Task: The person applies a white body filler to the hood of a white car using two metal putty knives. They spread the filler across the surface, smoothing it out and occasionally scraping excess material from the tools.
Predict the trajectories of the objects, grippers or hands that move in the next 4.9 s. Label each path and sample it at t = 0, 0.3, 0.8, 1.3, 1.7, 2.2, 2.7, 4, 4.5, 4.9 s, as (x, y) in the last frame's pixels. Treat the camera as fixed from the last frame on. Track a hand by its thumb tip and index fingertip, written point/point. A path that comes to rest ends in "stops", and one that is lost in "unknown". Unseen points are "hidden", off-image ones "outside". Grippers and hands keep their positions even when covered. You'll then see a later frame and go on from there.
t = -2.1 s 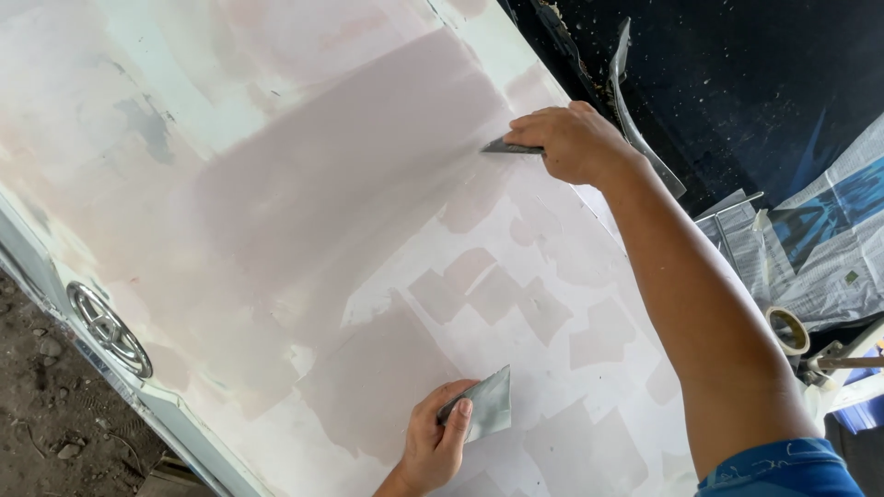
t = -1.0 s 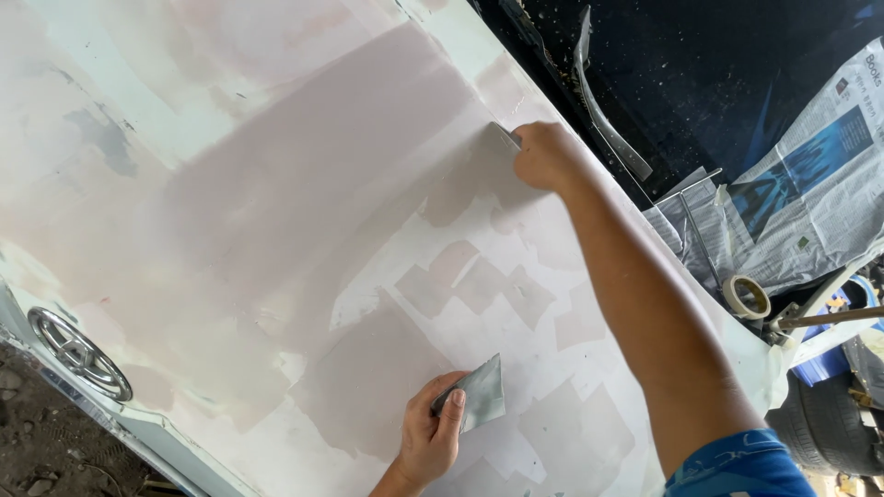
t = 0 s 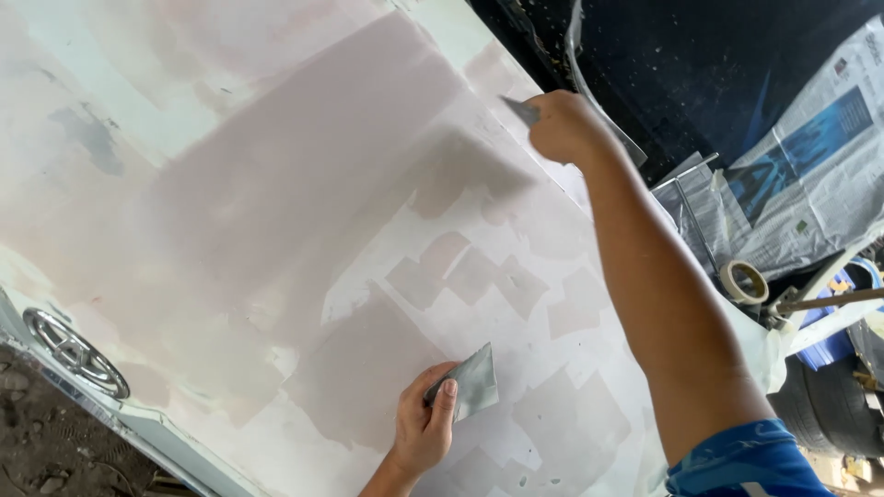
square metal putty knife: (471, 382) (452, 380) (418, 379) (438, 351) (460, 375) (456, 365) (427, 373) (427, 363) (424, 368) (503, 412)
wide tapered metal putty knife: (522, 110) (448, 197) (505, 373) (527, 385) (611, 257) (595, 257) (563, 287) (506, 265) (535, 363) (554, 417)
left hand: (450, 382)/(462, 374) (430, 379)/(440, 364) (376, 376)/(388, 341) (414, 364)/(414, 334) (435, 376)/(440, 357) (430, 365)/(435, 347) (399, 369)/(407, 352) (404, 359)/(405, 346) (408, 366)/(411, 358) (481, 402)/(483, 384)
right hand: (547, 136)/(522, 114) (475, 217)/(452, 202) (519, 407)/(485, 383) (562, 425)/(516, 400) (622, 263)/(600, 243) (618, 271)/(585, 252) (589, 296)/(547, 285) (540, 278)/(503, 261) (541, 377)/(522, 344) (561, 450)/(539, 420)

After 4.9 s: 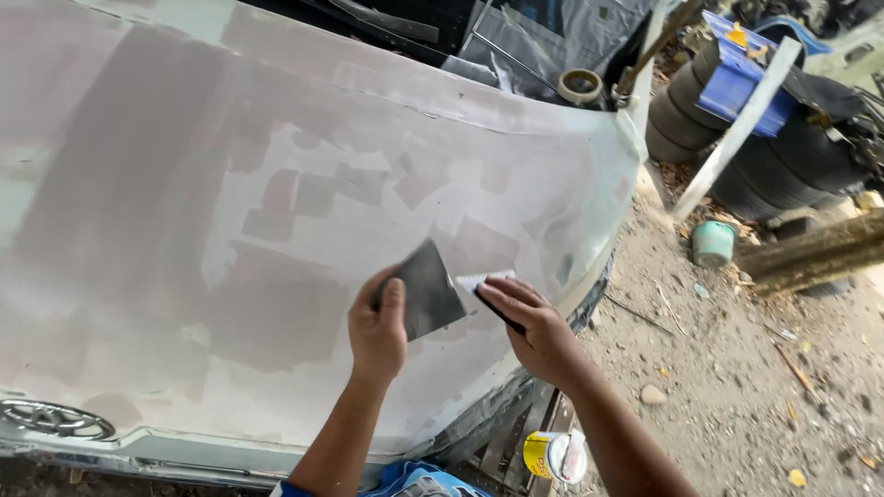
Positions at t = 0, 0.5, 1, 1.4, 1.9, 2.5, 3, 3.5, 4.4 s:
square metal putty knife: (424, 291) (448, 280) (406, 301) (265, 389) (250, 402) (419, 364) (456, 356) (438, 286) (440, 301)
wide tapered metal putty knife: (490, 293) (496, 346) (633, 322) (611, 313) (580, 331) (535, 341) (585, 283) (626, 236) (372, 241)
left hand: (395, 283)/(405, 270) (418, 282)/(425, 265) (377, 312)/(377, 296) (223, 412)/(229, 387) (202, 430)/(206, 404) (380, 377)/(380, 365) (422, 403)/(419, 359) (418, 315)/(410, 280) (410, 322)/(409, 290)
right hand: (503, 322)/(471, 296) (512, 386)/(479, 356) (648, 344)/(652, 315) (626, 327)/(609, 296) (604, 333)/(572, 305) (546, 355)/(536, 323) (605, 333)/(573, 322) (640, 247)/(623, 224) (474, 163)/(476, 162)

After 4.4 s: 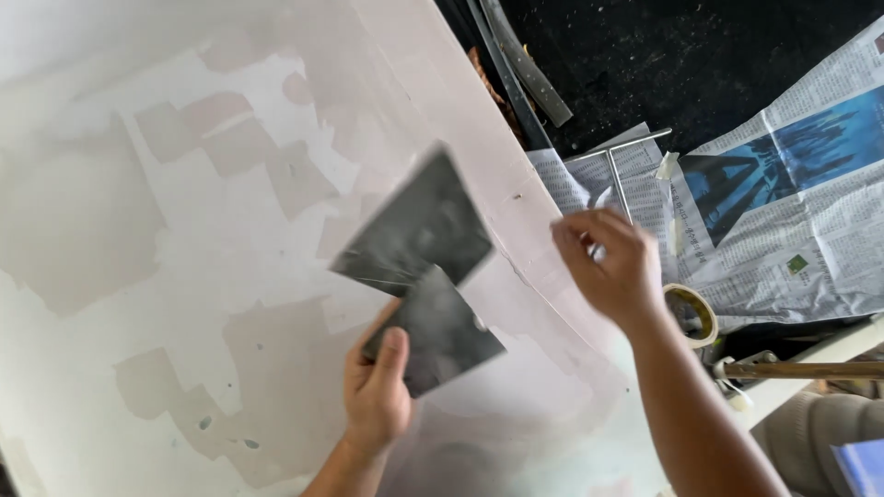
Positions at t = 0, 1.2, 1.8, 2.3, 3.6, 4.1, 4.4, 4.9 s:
square metal putty knife: (441, 333) (397, 325) (402, 327) (383, 311) (426, 322) (498, 425) (449, 381) (407, 339)
wide tapered metal putty knife: (421, 228) (378, 226) (388, 230) (362, 216) (423, 223) (508, 303) (512, 216) outside
left hand: (400, 332)/(417, 299) (355, 329)/(377, 291) (360, 330)/(381, 294) (339, 315)/(359, 283) (380, 321)/(397, 304) (459, 408)/(468, 367) (430, 362)/(453, 341) (369, 335)/(394, 326)
right hand: (560, 230)/(559, 230) (541, 174)/(543, 175) (517, 192)/(518, 184) (678, 220)/(678, 231) outside (567, 342)/(514, 305) (538, 235)/(525, 192) outside

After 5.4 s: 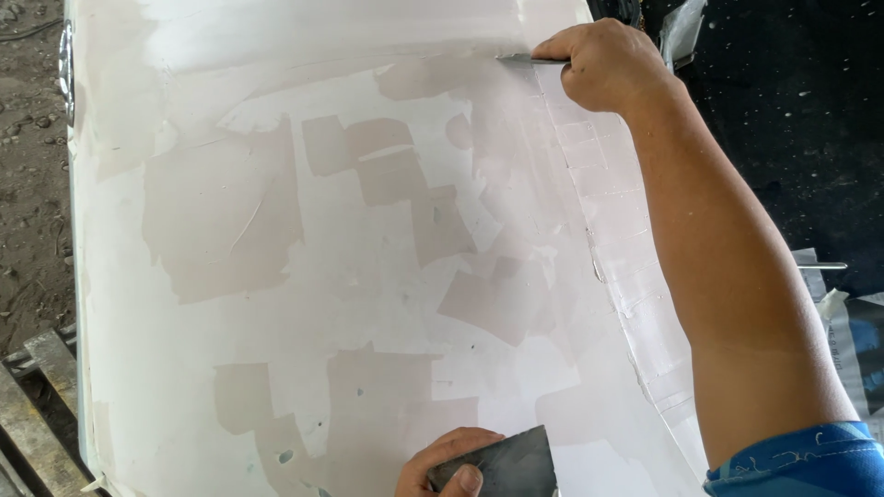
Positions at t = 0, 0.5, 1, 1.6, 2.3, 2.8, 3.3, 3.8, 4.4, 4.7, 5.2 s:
square metal putty knife: (511, 467) (513, 466) (505, 467) (502, 490) outside outside (518, 493) outside (597, 442) (622, 478) (614, 474)
wide tapered metal putty knife: (533, 61) (557, 115) (575, 179) (619, 268) (686, 389) (735, 475) outside outside (614, 108) (575, 61) (577, 68)
left hand: (477, 459)/(496, 446) (479, 450)/(501, 438) (469, 449)/(495, 438) (465, 474)/(496, 456) outside/(512, 470) (496, 493)/(517, 457) (483, 481)/(500, 446) outside (566, 458)/(556, 422) (581, 478)/(570, 452) (575, 477)/(565, 451)
right hand: (582, 68)/(540, 56) (608, 124)/(562, 110) (623, 186)/(577, 172) (662, 288)/(609, 262) (734, 421)/(665, 385) outside/(702, 466) outside outside (650, 124)/(611, 99) (621, 74)/(579, 54) (607, 88)/(597, 74)

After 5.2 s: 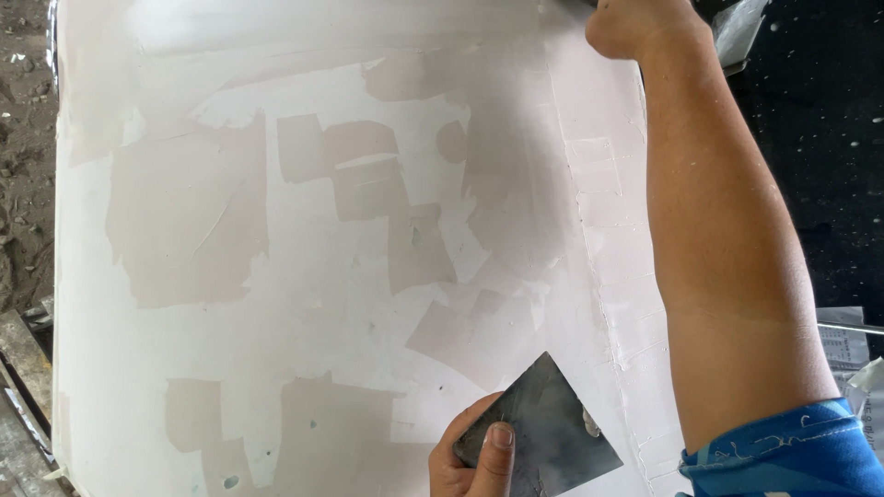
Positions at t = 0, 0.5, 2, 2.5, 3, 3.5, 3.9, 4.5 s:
square metal putty knife: (546, 428) (541, 419) (528, 349) (528, 335) (525, 330) (535, 351) (525, 355) (525, 328)
wide tapered metal putty knife: outside (577, 1) (578, 34) (579, 40) (579, 64) (591, 6) outside (593, 3)
left hand: (502, 423)/(504, 401) (498, 412)/(502, 385) (492, 346)/(505, 327) (492, 330)/(504, 314) (487, 322)/(504, 306) (498, 346)/(513, 328) (488, 342)/(502, 329) (491, 321)/(511, 308)
right hand: (612, 22)/(605, 7) (627, 37)/outside (629, 68)/(569, 23) (632, 72)/(569, 29) (628, 97)/(568, 55) (635, 27)/outside (615, 1)/outside (636, 26)/outside

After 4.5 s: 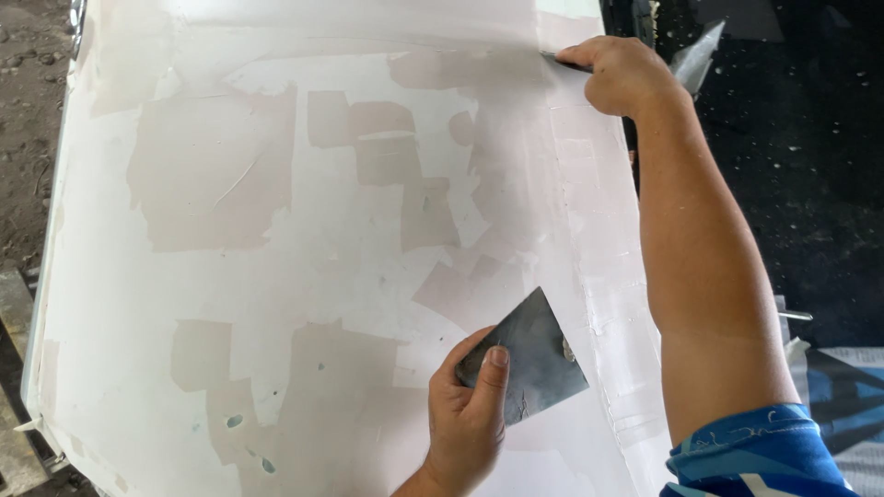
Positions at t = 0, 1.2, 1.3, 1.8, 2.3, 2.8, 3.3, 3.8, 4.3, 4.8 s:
square metal putty knife: (530, 359) (524, 316) (523, 314) (519, 305) (518, 307) (512, 302) (509, 297) (504, 294) (502, 288) (501, 285)
wide tapered metal putty knife: (569, 62) (572, 97) (572, 99) (578, 110) (586, 133) (584, 148) (582, 164) (583, 185) (606, 201) (613, 225)
left hand: (498, 353)/(513, 339) (492, 310)/(506, 294) (491, 307)/(506, 292) (487, 298)/(504, 284) (484, 300)/(504, 286) (477, 295)/(495, 278) (473, 288)/(493, 275) (469, 282)/(488, 268) (467, 277)/(488, 266) (467, 276)/(484, 262)
right hand: (607, 83)/(564, 50) (611, 117)/(558, 88) (613, 118)/(559, 90) (624, 130)/(567, 98) (629, 156)/(575, 122) (629, 165)/(574, 136) (626, 181)/(571, 152) (625, 201)/(570, 173) (633, 224)/(580, 194) (643, 256)/(581, 221)

